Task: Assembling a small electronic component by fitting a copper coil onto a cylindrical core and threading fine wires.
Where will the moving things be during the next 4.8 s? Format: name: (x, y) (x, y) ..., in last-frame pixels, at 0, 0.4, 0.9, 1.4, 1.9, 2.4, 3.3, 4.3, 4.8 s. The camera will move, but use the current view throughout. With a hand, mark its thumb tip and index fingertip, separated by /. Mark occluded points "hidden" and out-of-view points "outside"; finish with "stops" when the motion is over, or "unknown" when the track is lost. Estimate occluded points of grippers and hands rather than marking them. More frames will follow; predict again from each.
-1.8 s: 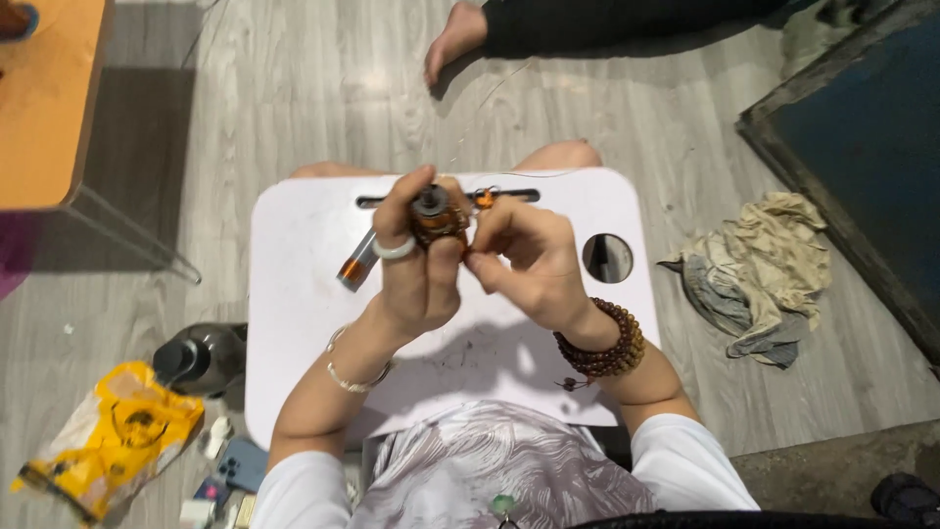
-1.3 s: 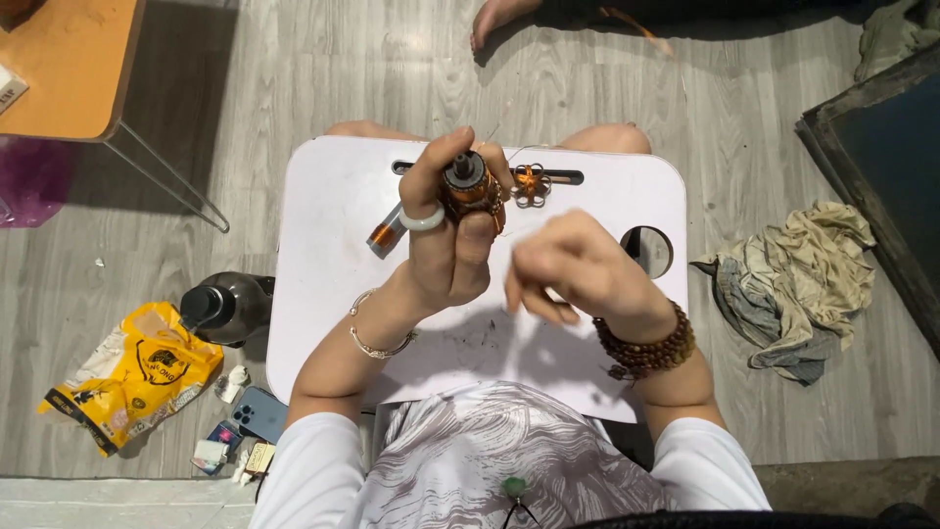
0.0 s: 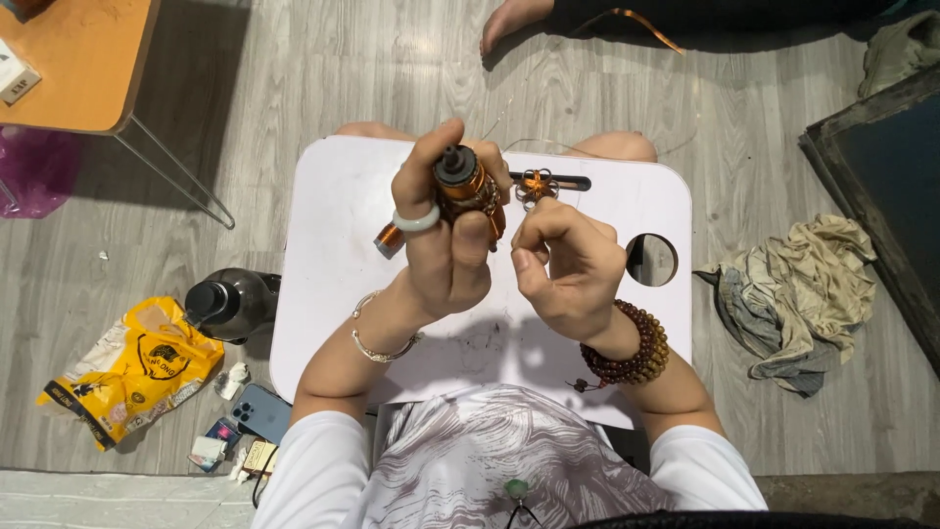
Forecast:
copper-wound motor armature: (468, 187) (468, 181) (401, 165) (287, 220) (311, 227) (340, 240) (344, 273) (406, 248) (467, 201)
left hand: (476, 210)/(455, 116) (472, 198)/(462, 103) (386, 154)/(370, 92) (270, 204)/(257, 158) (302, 214)/(291, 174) (329, 220)/(331, 183) (332, 258)/(337, 221) (399, 249)/(417, 207) (460, 208)/(494, 164)
right hand: (511, 244)/(519, 251) (529, 250)/(514, 214) (594, 264)/(586, 231) (617, 304)/(610, 276) (598, 310)/(594, 303) (479, 164)/(479, 163) outside/(199, 0) (433, 234)/(418, 211) (651, 129)/(638, 133)

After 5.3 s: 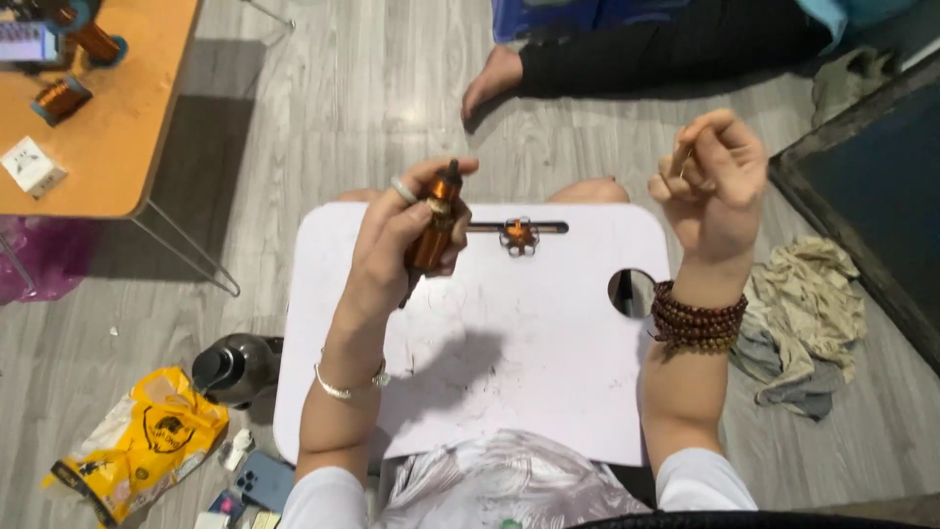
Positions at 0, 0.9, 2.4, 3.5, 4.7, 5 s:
copper-wound motor armature: (435, 228) (477, 231) (466, 262) (424, 282) (393, 282) (378, 261)
thin wire strand: hidden hidden hidden (482, 209) (509, 195) (501, 186)
left hand: (431, 204)/(472, 160) (473, 233)/(503, 204) (494, 280)/(500, 234) (463, 301)/(470, 253) (430, 306)/(432, 255) (408, 282)/(414, 232)
right hand: (708, 129)/(694, 138) (509, 227)/(493, 209) (485, 220)/(488, 218) (520, 175)/(518, 173) (590, 147)/(589, 143) (600, 135)/(596, 132)

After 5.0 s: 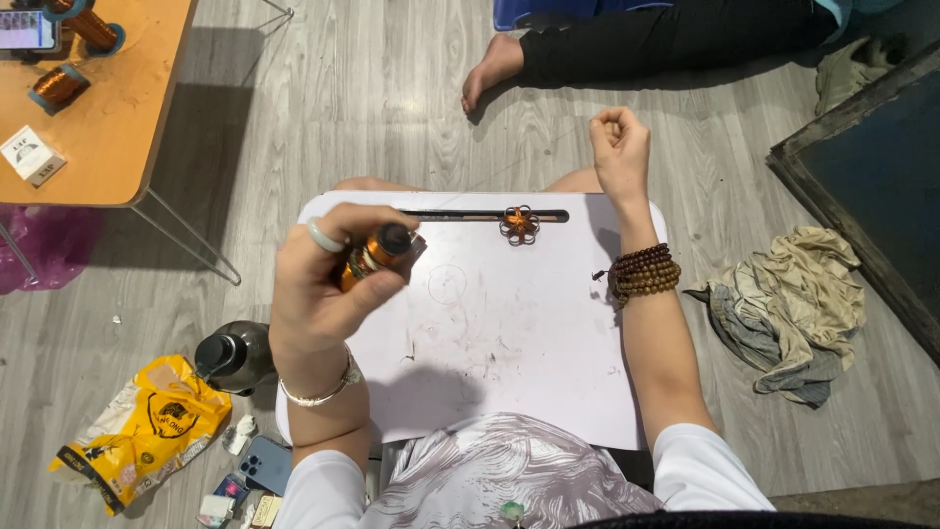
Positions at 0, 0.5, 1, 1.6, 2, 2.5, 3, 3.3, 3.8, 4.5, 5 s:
copper-wound motor armature: (373, 256) (327, 253) (486, 271) (505, 245) (438, 230) (491, 220) (482, 228) (487, 205) (482, 218) (506, 244) (470, 250)
left hand: (405, 277)/(411, 225) (357, 276)/(364, 216) (513, 297)/(511, 246) (520, 269)/(505, 221) (481, 251)/(451, 195) (519, 238)/(497, 199) (521, 238)/(507, 190) (479, 213)/(503, 159) (503, 242)/(511, 154) (512, 265)/(532, 196) (483, 278)/(490, 208)
right hand: (595, 126)/(591, 124) (625, 117)/(622, 116) (540, 257)/(513, 207) (552, 226)/(553, 225) (576, 232)/(574, 228) (500, 245)/(509, 231) (505, 233)/(499, 214) (513, 218)/(504, 210) (511, 212)/(512, 200) (513, 193)/(519, 194) (517, 172)/(515, 173)

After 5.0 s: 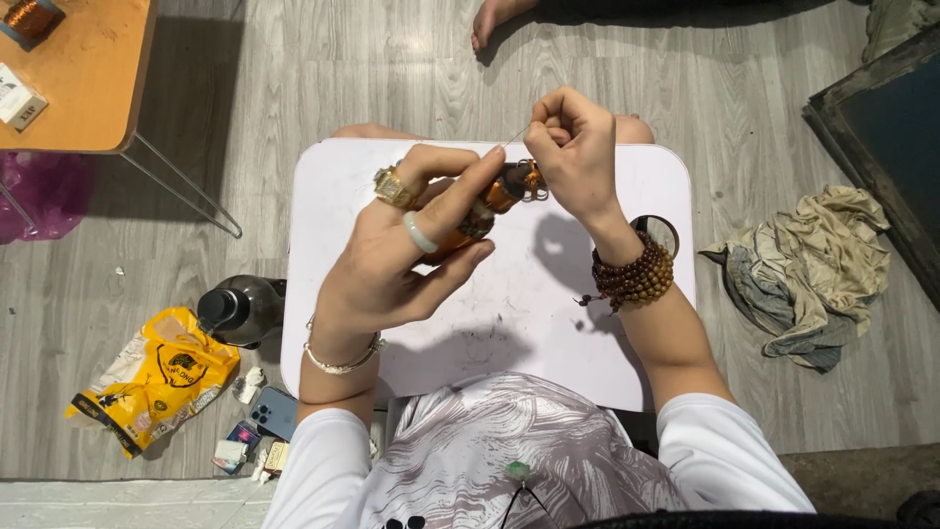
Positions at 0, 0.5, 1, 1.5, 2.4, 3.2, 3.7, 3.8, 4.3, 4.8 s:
copper-wound motor armature: (479, 213) (382, 231) (306, 207) (159, 238) (232, 180) (393, 259) (337, 214) (346, 184) (498, 205) (472, 229)
grey tube with copper coil: (379, 218) (379, 218) (379, 218) (379, 218) (379, 218) (379, 218) (379, 218) (379, 218) (379, 218) (387, 167)
thin wire strand: (514, 140) (501, 132) (508, 111) (488, 105) (489, 112) (481, 164) (475, 202) (478, 205) (522, 248) (524, 232)
left hand: (493, 244)/(501, 167) (443, 269)/(428, 194) (402, 261)/(356, 168) (338, 251)/(274, 150) (303, 225)/(193, 115) (494, 250)/(512, 168) (439, 205)/(451, 136) (422, 182)/(437, 122) (498, 230)/(510, 189) (440, 197)/(416, 180)
right hand: (532, 130)/(530, 131) (577, 89)/(574, 87) (625, 59)/(622, 63) (639, 55)/(637, 59) (673, 64)/(671, 66) (552, 179)/(524, 122) (506, 219)/(498, 220) (523, 227)/(511, 228) (564, 268)/(544, 264) (541, 235)/(535, 239)

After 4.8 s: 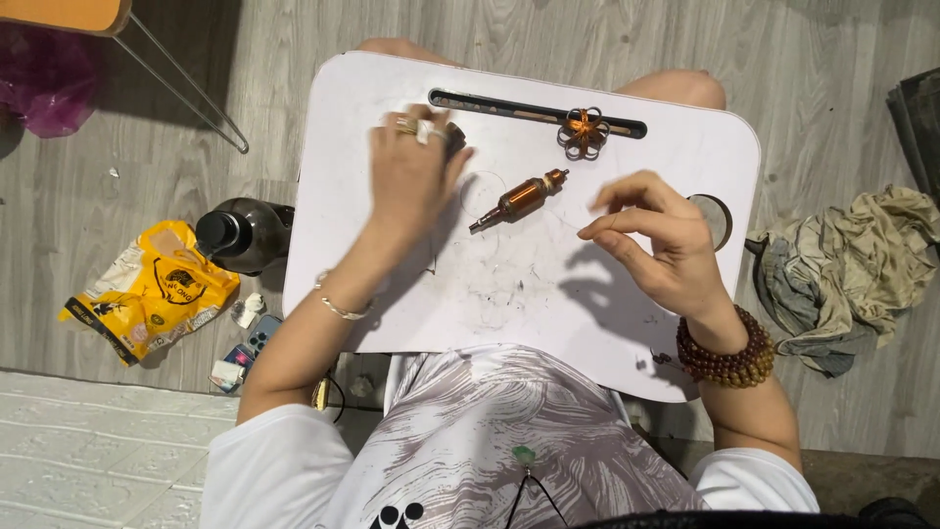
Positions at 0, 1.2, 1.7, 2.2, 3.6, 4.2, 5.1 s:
thin wire strand: (573, 223) (670, 245) hidden hidden (621, 147) (609, 161) (601, 190)
left hand: (477, 156)/(452, 131) (535, 132)/(571, 59) (572, 172)/(542, 115) (593, 206)/(617, 141) (518, 144)/(561, 72) (522, 156)/(577, 112) (528, 155)/(588, 85)
right hand: (593, 231)/(585, 234) (932, 258)/outside (596, 183)/(612, 161) (619, 168)/(630, 117) (649, 195)/(674, 176) (656, 199)/(660, 184) (644, 224)/(648, 210)

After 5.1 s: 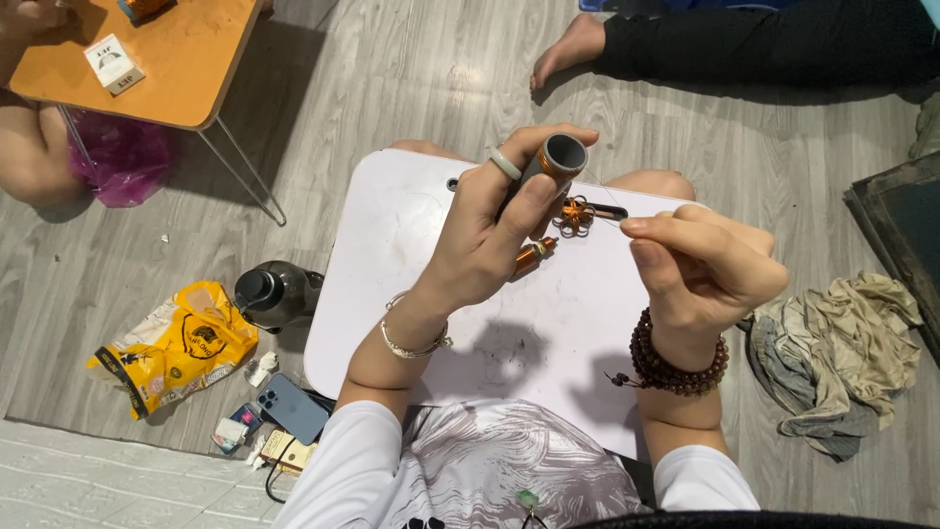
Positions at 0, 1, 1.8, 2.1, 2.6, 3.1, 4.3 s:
grey tube with copper coil: (549, 172) (548, 180) (562, 205) (564, 204) (580, 205) stops
thin wire strand: (602, 210) (597, 205) (638, 224) (628, 225) (626, 240) (614, 237) hidden
left hand: (550, 180)/(589, 137) (544, 182)/(590, 151) (597, 229)/(604, 160) (594, 227)/(610, 164) (586, 215)/(628, 181) (582, 213)/(629, 179) (591, 215)/(626, 158)
right hand: (636, 240)/(639, 230) (627, 218)/(632, 209) (667, 240)/(671, 219) (654, 258)/(659, 237) (654, 265)/(657, 251) (643, 252)/(644, 239) (605, 224)/(606, 224)

